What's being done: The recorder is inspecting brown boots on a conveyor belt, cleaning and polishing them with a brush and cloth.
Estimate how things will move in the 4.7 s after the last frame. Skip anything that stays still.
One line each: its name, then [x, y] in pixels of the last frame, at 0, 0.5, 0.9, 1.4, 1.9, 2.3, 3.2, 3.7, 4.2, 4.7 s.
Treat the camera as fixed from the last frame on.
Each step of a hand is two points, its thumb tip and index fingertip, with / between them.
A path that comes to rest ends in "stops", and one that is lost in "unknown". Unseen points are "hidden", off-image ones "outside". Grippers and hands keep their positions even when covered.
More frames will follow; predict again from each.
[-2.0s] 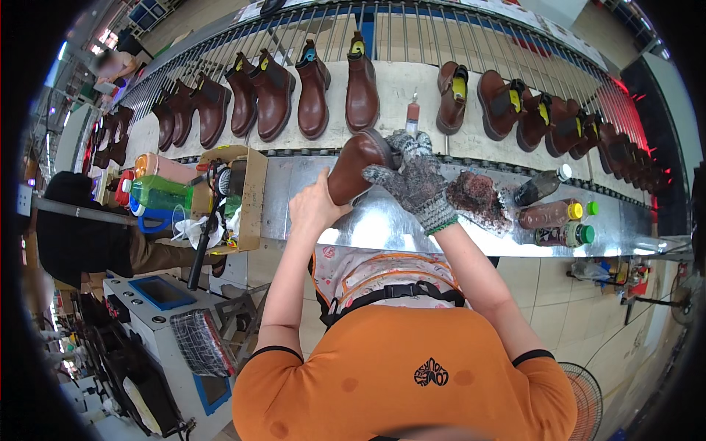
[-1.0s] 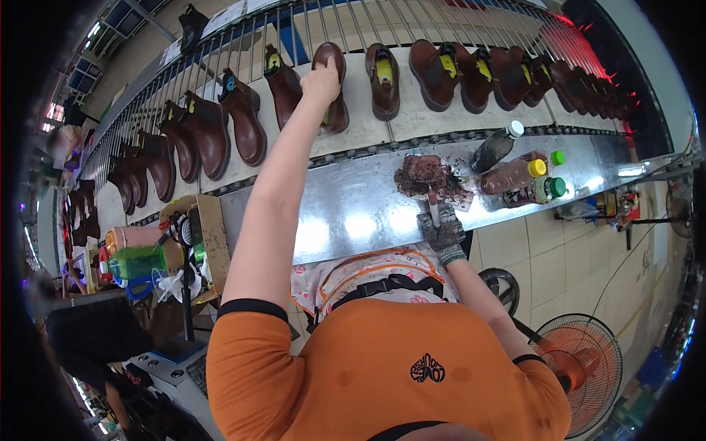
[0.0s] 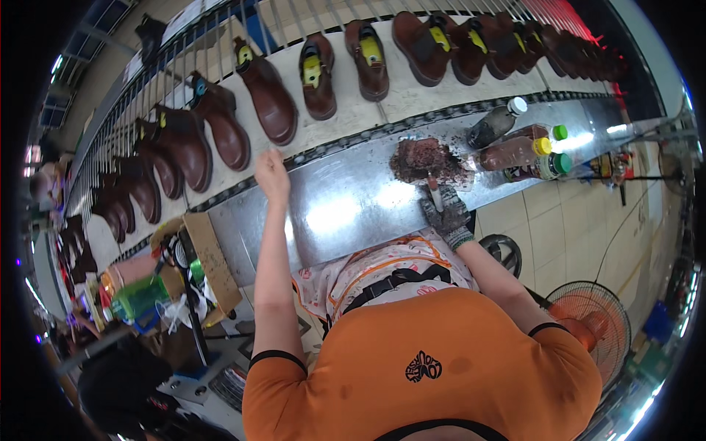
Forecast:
brown boot with yellow last: [267, 96] [276, 94] [282, 159] [304, 223] [304, 235] [281, 279] [289, 285] [290, 288] [279, 272] [263, 234]
plastic syringe: [435, 194] [445, 199] [449, 184] [465, 194] [462, 192] [467, 201] [387, 203] [364, 213] [351, 206] [327, 211]
left hand: [279, 148]/[276, 150] [288, 87]/[267, 91] [299, 149]/[280, 144] [276, 184]/[269, 165] [256, 140]/[303, 165] [268, 238]/[299, 241] [268, 289]/[305, 266] [267, 292]/[305, 268] [235, 270]/[285, 253] [185, 226]/[227, 225]
right hand: [426, 204]/[431, 182] [432, 207]/[437, 187] [434, 195]/[443, 182] [442, 210]/[443, 194] [436, 221]/[434, 202] [431, 222]/[427, 201] [419, 248]/[410, 226] [404, 262]/[390, 237] [383, 235]/[375, 238] [345, 229]/[350, 222]

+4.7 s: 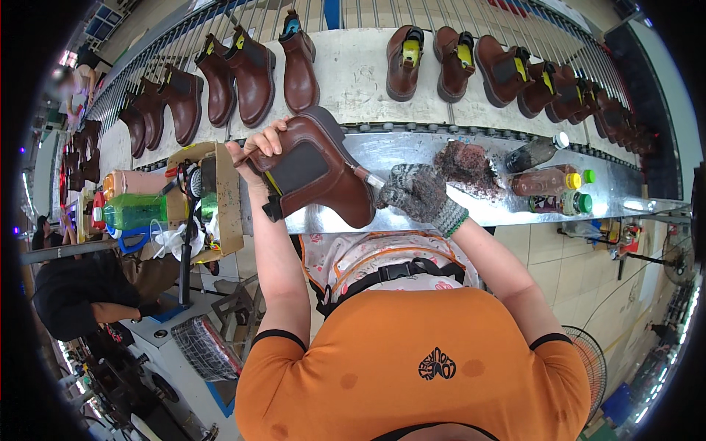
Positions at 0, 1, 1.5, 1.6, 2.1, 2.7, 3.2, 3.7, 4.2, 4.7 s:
brown boot with yellow last: [312, 171] [316, 164] [323, 161] [325, 162] [344, 189] [357, 193] [361, 194] [370, 190] [372, 181] [367, 134]
plastic syringe: [370, 179] [391, 195] [413, 196] [414, 193] [414, 174] [399, 185] [400, 206] [428, 227] [437, 227] [471, 197]
left hand: [223, 146]/[268, 158] [226, 124]/[257, 129] [261, 128]/[255, 125] [263, 133]/[254, 127] [318, 194]/[286, 193] [340, 236]/[318, 222] [350, 239]/[340, 225] [375, 233]/[356, 213] [365, 210]/[359, 204] [346, 149]/[344, 142]
right hand: [383, 200]/[387, 197] [403, 201]/[397, 209] [433, 186]/[417, 202] [425, 190]/[419, 199] [419, 180]/[410, 184] [413, 198]/[398, 203] [424, 209]/[413, 197] [447, 235]/[436, 236] [456, 247]/[442, 256] [465, 215]/[471, 199]

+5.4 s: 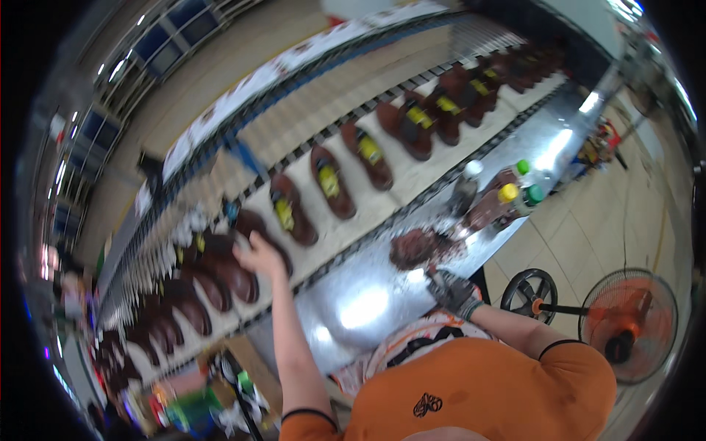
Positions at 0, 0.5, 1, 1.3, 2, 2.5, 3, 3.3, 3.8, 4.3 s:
brown boot with blue last: [263, 238] [254, 242] [294, 309] [330, 321] [326, 346] [313, 372] [326, 359] [325, 361] [332, 355] [332, 354]
plastic syringe: [434, 276] [433, 280] [439, 260] [451, 253] [448, 263] [446, 272] [435, 268] [435, 270] [375, 305] [373, 302]
left hand: [257, 231]/[235, 239] [276, 245]/[249, 247] [322, 315]/[287, 308] [357, 326]/[322, 322] [271, 284]/[306, 292] [291, 361]/[313, 356] [301, 365]/[321, 360] [305, 371]/[324, 364] stops
right hand: [432, 286]/[432, 276] [429, 290]/[429, 275] [439, 266]/[434, 256] [439, 265]/[434, 256] [378, 273]/[372, 262] [432, 285]/[426, 271] [448, 290]/[444, 280] [452, 287]/[447, 280] [414, 333]/[401, 318] [412, 323]/[400, 312]

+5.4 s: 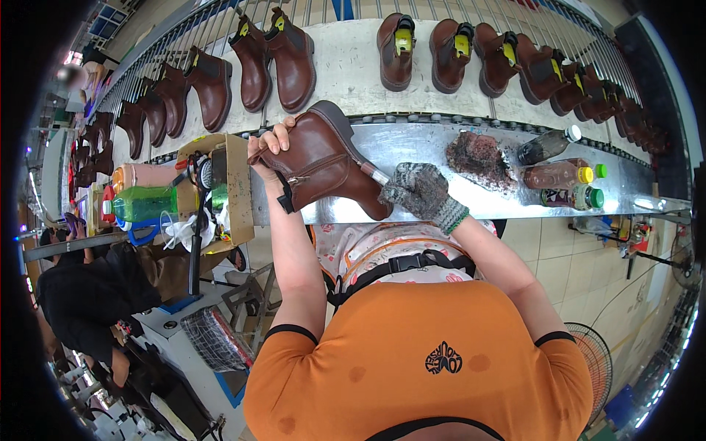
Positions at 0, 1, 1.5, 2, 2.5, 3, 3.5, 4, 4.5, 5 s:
brown boot with blue last: [323, 163] [341, 148] [346, 151] [364, 178] [390, 182] [394, 178] [398, 167] [390, 149] [346, 55] [367, 50]
plastic syringe: [375, 174] [419, 182] [434, 177] [433, 167] [436, 186] [451, 215] [461, 219] [497, 205] [482, 193] [479, 188]
left hand: [250, 137]/[274, 156] [265, 107]/[286, 101] [295, 119]/[276, 114] [335, 190]/[300, 186] [388, 226]/[364, 203] [398, 215]/[378, 197] [394, 193]/[387, 185] [375, 166]/[376, 156] [345, 53]/[327, 36] [449, 165]/[467, 121]
right hand: [384, 200]/[396, 191] [424, 193]/[427, 193] [452, 171]/[441, 182] [439, 179]/[442, 163] [449, 188]/[440, 195] [471, 225]/[461, 235] [475, 244]/[463, 249] [544, 216]/[509, 210] [480, 204]/[492, 186] [473, 200]/[480, 182]

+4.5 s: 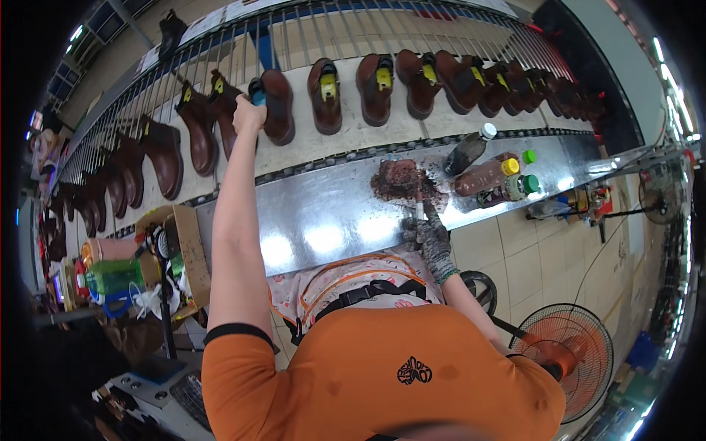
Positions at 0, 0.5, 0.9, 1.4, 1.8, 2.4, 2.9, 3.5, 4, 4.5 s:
brown boot with blue last: [274, 107] [308, 94] stops
plastic syringe: [420, 212] [416, 208] [405, 198] [390, 223] [389, 251] [315, 177] [300, 184] [233, 217] [338, 181] [347, 194]
syringe plunger: hidden hidden hidden hidden [419, 251] [385, 194] [377, 201] [393, 217] stops
brown-stained cloth pad: [398, 178] [397, 174] [338, 186] [345, 185] stops
yellow-necked bottle of brown liquid: [483, 176] [483, 176] [483, 176] [483, 176] [483, 176] [483, 176] [483, 176] [484, 174] [444, 196] [392, 229]
yellow bottle cap: [511, 166] [511, 166] [511, 166] [511, 166] [511, 166] [511, 166] [511, 166] [497, 163] [457, 158] [368, 188]
left hand: [271, 105]/[255, 91] [382, 193]/[390, 147] [330, 211]/[322, 160] [370, 235]/[372, 214] [381, 270]/[371, 247] [332, 182]/[324, 181] outside [275, 271]/[295, 248] [374, 190]/[383, 154] [382, 194]/[392, 179]
right hand: [420, 222]/[429, 202] [412, 221]/[418, 201] [415, 201]/[412, 197] [412, 243]/[409, 184] [422, 274]/[425, 248] [394, 209]/[393, 188] [387, 215]/[392, 190] [480, 173]/[516, 169] [435, 206]/[470, 170] [382, 214]/[362, 193]

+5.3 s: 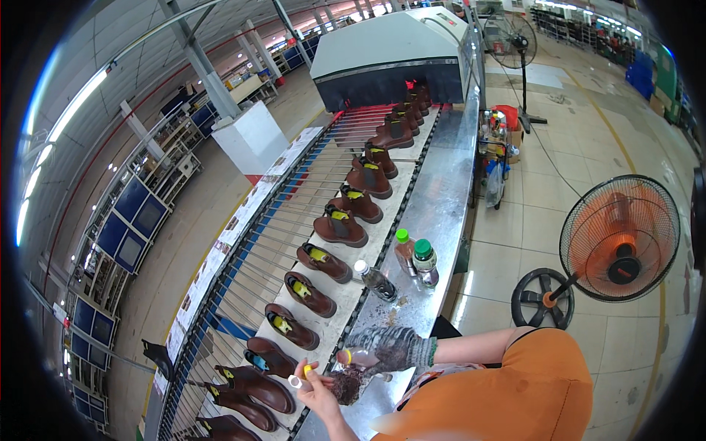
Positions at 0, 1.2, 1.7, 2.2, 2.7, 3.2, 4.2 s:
plastic syringe: [299, 384] [341, 360] stops
yellow-necked bottle of brown liquid: [373, 357] [329, 297] [324, 293] [317, 297] [317, 299] [317, 301] [321, 307]
left hand: [309, 368]/[304, 360] [350, 358]/[339, 348] [351, 356]/[337, 344] [350, 357]/[337, 346] stops
right hand: [368, 373]/[353, 343] [328, 335]/[307, 346] [322, 333]/[305, 344] [319, 336]/[300, 348] [315, 339]/[300, 350] [317, 340]/[300, 350] [322, 343]/[300, 349]

